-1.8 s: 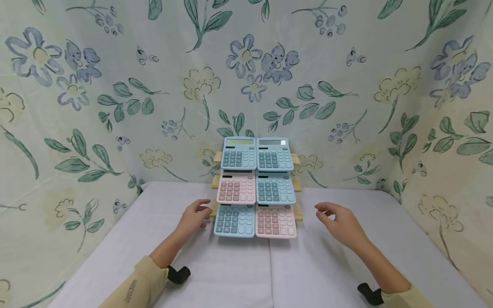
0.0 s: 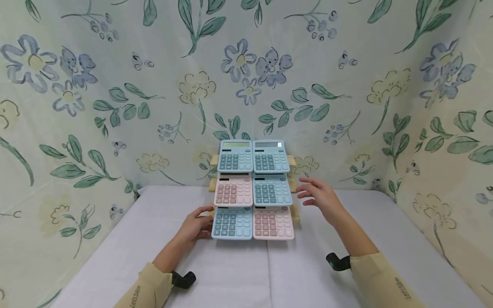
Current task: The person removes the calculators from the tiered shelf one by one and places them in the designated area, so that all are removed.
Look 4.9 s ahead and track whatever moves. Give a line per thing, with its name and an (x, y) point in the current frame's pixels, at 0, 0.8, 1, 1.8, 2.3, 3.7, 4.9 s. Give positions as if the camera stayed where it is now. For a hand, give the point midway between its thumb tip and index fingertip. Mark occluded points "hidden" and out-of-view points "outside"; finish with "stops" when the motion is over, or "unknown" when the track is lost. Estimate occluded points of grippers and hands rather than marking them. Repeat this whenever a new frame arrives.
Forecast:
right hand: (305, 182) (299, 169) (298, 166) (293, 162) (289, 164) (290, 165) (299, 166)

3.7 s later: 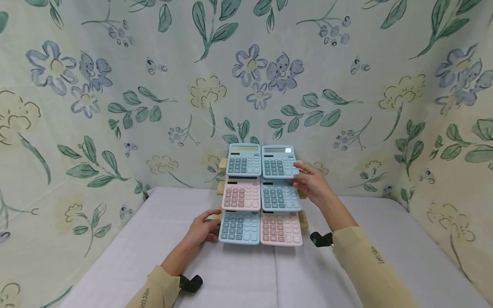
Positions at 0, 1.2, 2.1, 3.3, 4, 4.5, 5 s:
light blue calculator: (280, 162) (288, 163) (309, 165) (340, 176) (355, 188) (359, 194) (360, 203)
right hand: (299, 169) (308, 171) (330, 174) (362, 185) (377, 197) (381, 204) (383, 213)

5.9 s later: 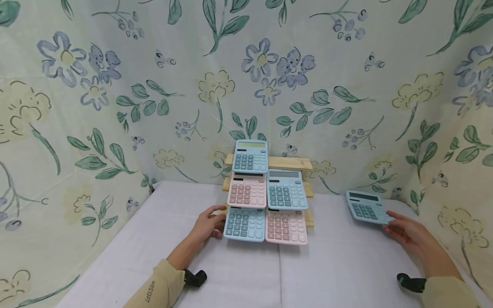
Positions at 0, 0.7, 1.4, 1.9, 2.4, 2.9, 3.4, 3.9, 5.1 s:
right hand: (393, 218) (397, 220) (397, 218) (400, 219) (407, 218) (403, 207) (371, 196) (348, 187) (298, 170)

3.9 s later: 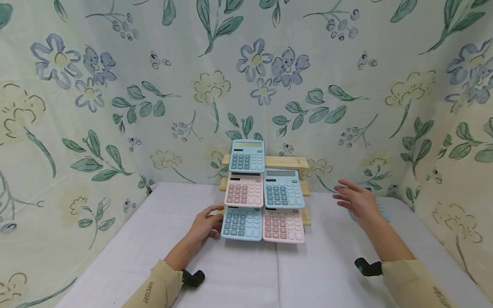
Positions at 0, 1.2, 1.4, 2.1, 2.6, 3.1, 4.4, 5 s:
light blue calculator: (247, 156) (247, 156) (247, 156) (247, 156) (247, 156) (247, 157) (251, 158) (257, 158)
right hand: (344, 185) (294, 169) (288, 168) (273, 164) (269, 164) (264, 165) (268, 166) (275, 166)

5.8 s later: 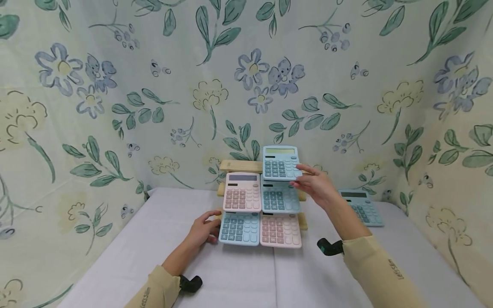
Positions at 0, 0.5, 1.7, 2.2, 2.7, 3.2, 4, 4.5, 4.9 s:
light blue calculator: (281, 163) (296, 164) (328, 176) (329, 187) (325, 197) (323, 201) stops
right hand: (301, 172) (316, 174) (349, 186) (349, 198) (346, 207) (344, 212) (341, 213) (344, 215) (348, 217)

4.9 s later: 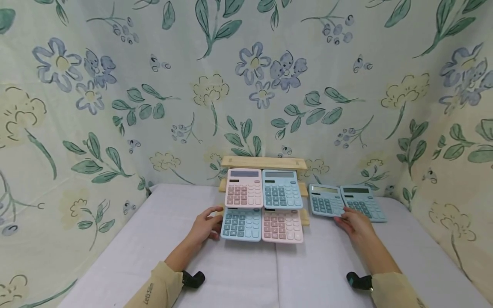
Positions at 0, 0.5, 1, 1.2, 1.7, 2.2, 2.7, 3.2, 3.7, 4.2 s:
right hand: (350, 213) (353, 214) (356, 215) (357, 215) (358, 213) (338, 204) (327, 202) (316, 200) (309, 199) (306, 197)

